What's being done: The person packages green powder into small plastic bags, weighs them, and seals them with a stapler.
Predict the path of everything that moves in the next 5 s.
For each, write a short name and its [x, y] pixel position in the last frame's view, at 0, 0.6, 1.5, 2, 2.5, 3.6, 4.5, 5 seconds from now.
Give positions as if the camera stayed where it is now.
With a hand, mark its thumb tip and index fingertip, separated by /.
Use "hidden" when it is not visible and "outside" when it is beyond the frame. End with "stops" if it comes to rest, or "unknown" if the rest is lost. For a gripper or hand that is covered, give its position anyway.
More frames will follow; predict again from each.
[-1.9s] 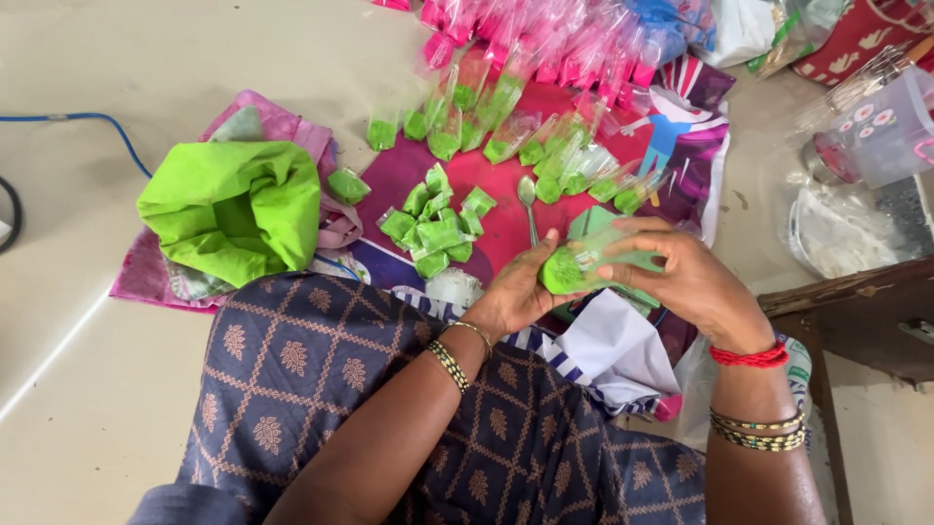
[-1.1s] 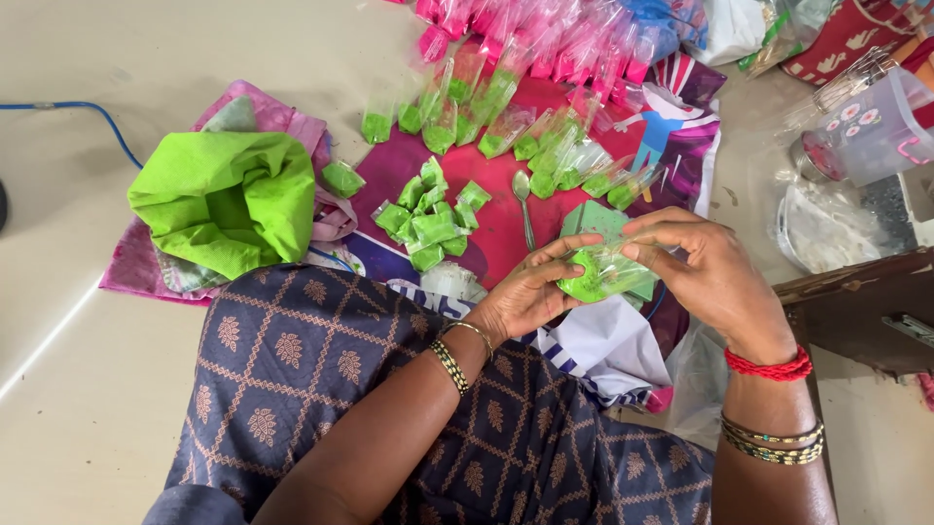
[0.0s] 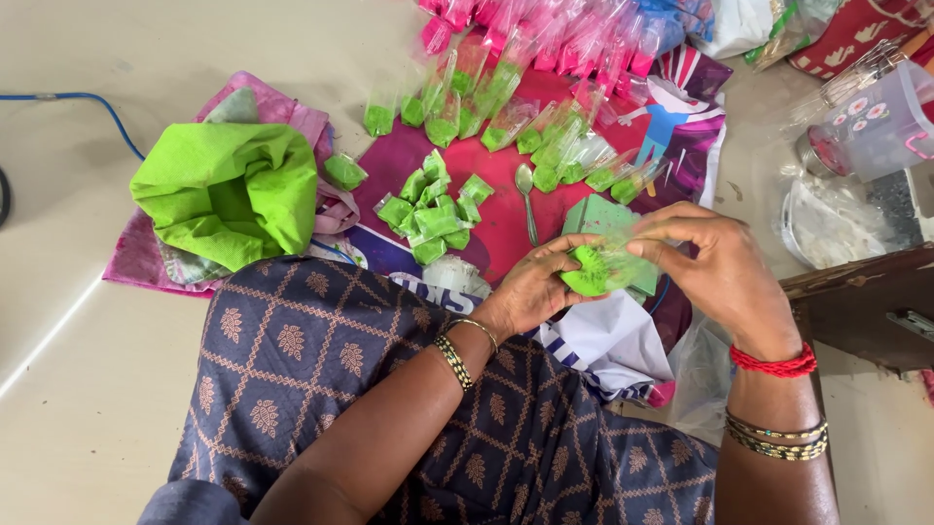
small clear plastic bag of green powder: [601, 268] [629, 270] [625, 275] [616, 275] [613, 275] [601, 275] stops
left hand: [578, 261]/[601, 241] [592, 268]/[616, 252] [615, 276]/[613, 266] [608, 260]/[609, 259] [615, 268]/[612, 259] [612, 254]/[614, 250] stops
right hand: [637, 249]/[633, 236] [656, 233]/[664, 223] [647, 238]/[653, 229] [640, 257]/[648, 239] [642, 256]/[643, 242] [639, 257]/[643, 243] [624, 270]/[627, 246] [637, 258]/[634, 242]

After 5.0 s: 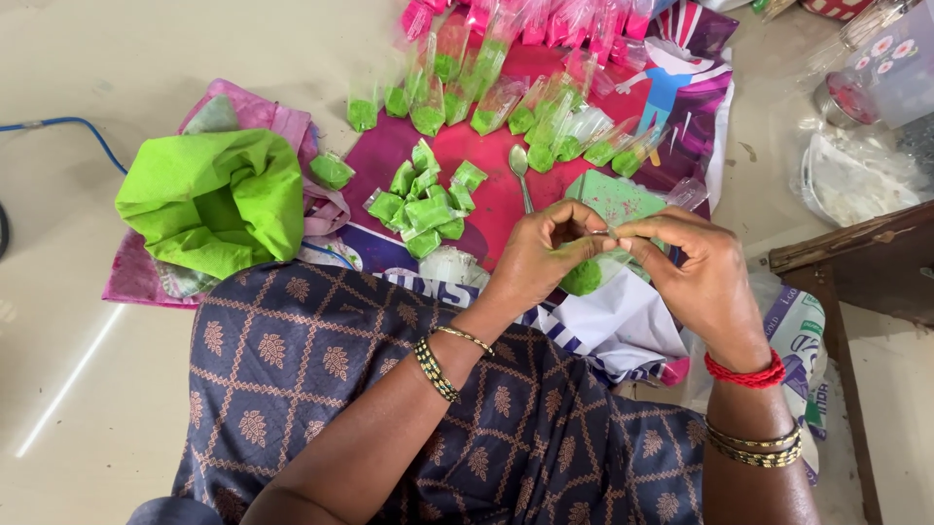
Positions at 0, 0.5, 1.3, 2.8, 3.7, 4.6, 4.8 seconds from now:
small clear plastic bag of green powder: [587, 267] [581, 265] [597, 263] [605, 284] [580, 260] [570, 271] [572, 270]
left hand: [606, 242]/[603, 237] [602, 241]/[600, 238] [596, 299]/[600, 259] [614, 278]/[609, 266] [564, 256]/[569, 253] [573, 267]/[575, 261] [573, 269]/[574, 263]
right hand: [626, 245]/[622, 228] [608, 260]/[608, 245] [645, 254]/[644, 244] [637, 263]/[636, 250] [604, 259]/[615, 216] [602, 261]/[603, 248] [609, 255]/[608, 247]

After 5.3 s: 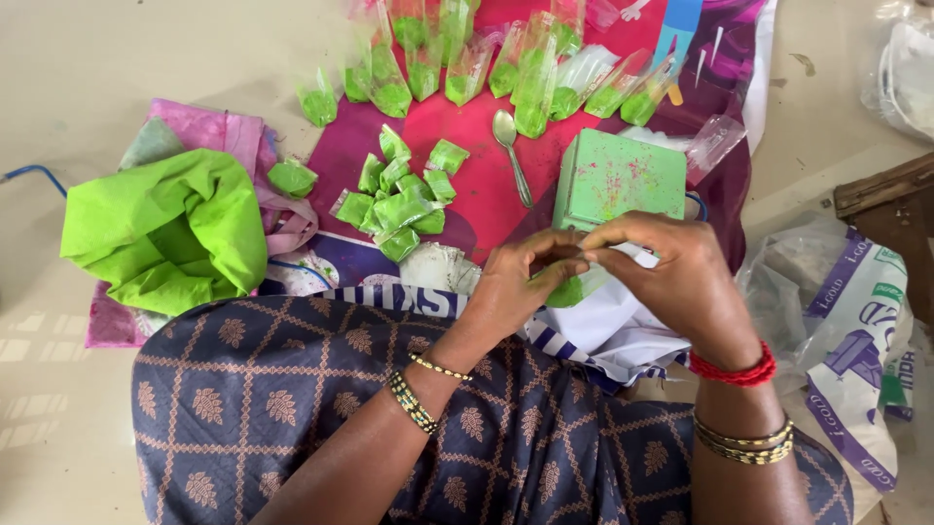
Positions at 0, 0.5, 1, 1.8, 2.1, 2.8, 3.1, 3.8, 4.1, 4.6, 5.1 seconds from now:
small clear plastic bag of green powder: [569, 283] [557, 242] [534, 214] [543, 230] [554, 246] [559, 253] [570, 266] [576, 280] [578, 277] [575, 285] [531, 243]
left hand: [575, 267]/[581, 241] [544, 221]/[554, 212] [503, 182]/[504, 171] [518, 192]/[522, 181] [541, 210]/[546, 203] [547, 236]/[548, 236] [563, 251]/[567, 250] [568, 258]/[570, 258] [573, 258]/[579, 255] [569, 261]/[571, 258] [502, 194]/[502, 198]
right hand: [594, 253]/[593, 241] [601, 260]/[611, 234] [554, 276]/[551, 259] [529, 296]/[551, 253] [552, 267]/[572, 253] [622, 255]/[656, 201] [620, 280]/[632, 224] [599, 284]/[613, 258] [612, 291]/[620, 271] [611, 283]/[622, 272] [586, 257]/[591, 237]

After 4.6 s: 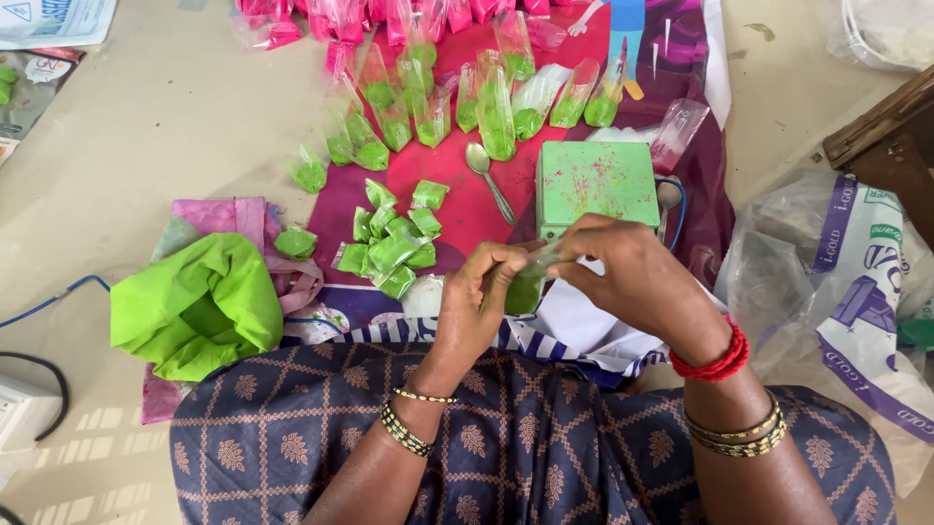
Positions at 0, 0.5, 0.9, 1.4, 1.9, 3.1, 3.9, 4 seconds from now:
small clear plastic bag of green powder: [527, 283] [474, 255] [496, 272] [500, 266] [508, 263] [534, 292] [483, 263] [480, 256]
left hand: [519, 262]/[522, 260] [437, 220]/[441, 223] [469, 232]/[472, 232] [478, 236]/[481, 235] [493, 247]/[495, 245] [522, 276]/[528, 261] [450, 239]/[454, 239] [447, 238]/[452, 239]
right hand: [554, 274]/[562, 262] [521, 256]/[521, 238] [506, 268]/[514, 233] [533, 238]/[555, 205] [528, 258]/[539, 229] [549, 301]/[556, 290] [501, 284]/[516, 260] [496, 287]/[512, 258]

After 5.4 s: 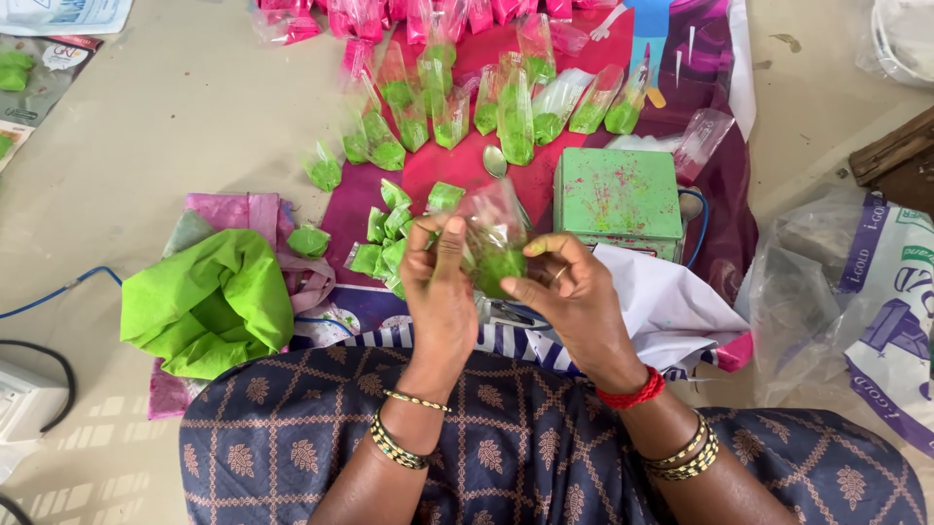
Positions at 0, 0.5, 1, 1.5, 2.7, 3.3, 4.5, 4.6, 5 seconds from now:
small clear plastic bag of green powder: [495, 248] [480, 248] [513, 266] [517, 266] [494, 274] [500, 267] [520, 246] stops
left hand: [455, 227]/[456, 227] [434, 217]/[436, 222] [483, 234]/[487, 234] [499, 242]/[501, 243] [484, 264]/[481, 269] [483, 260]/[481, 263] [499, 246]/[500, 217] stops
right hand: [509, 287]/[524, 257] [515, 281]/[526, 251] [538, 261]/[542, 244] [545, 253]/[542, 247] [516, 267]/[517, 245] [502, 291]/[516, 245] [533, 254]/[541, 237] stops

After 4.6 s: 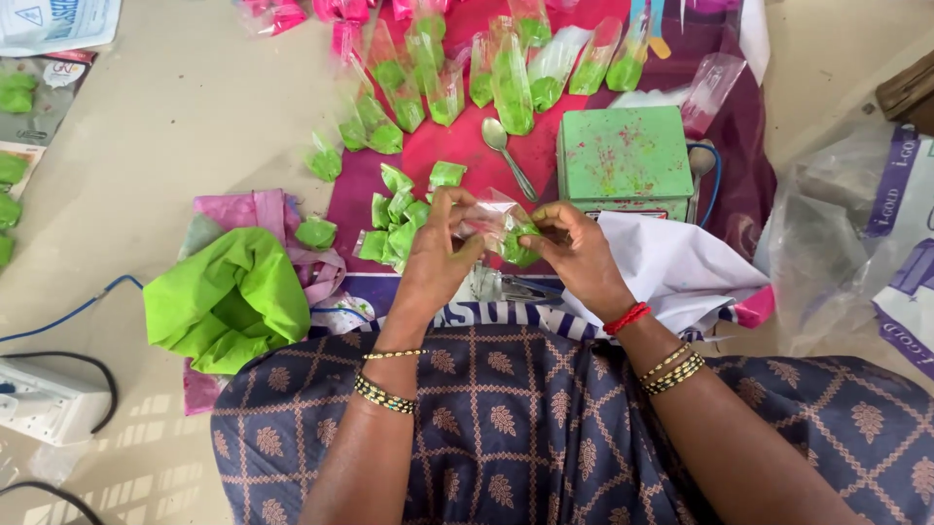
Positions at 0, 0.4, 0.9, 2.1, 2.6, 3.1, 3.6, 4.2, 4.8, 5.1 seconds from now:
small clear plastic bag of green powder: [509, 235] [510, 234] [507, 243] [506, 252] [501, 262] stops
left hand: [483, 239]/[477, 205] [486, 238]/[483, 203] [490, 240]/[491, 230] [497, 239]/[491, 241] [503, 249]/[500, 244] stops
right hand: [524, 241]/[531, 224] [523, 242]/[528, 223] [517, 249]/[527, 240] [517, 254]/[520, 251] [511, 280]/[518, 262] [506, 278]/[515, 263] [505, 260]/[508, 257] [503, 254]/[507, 252] stops

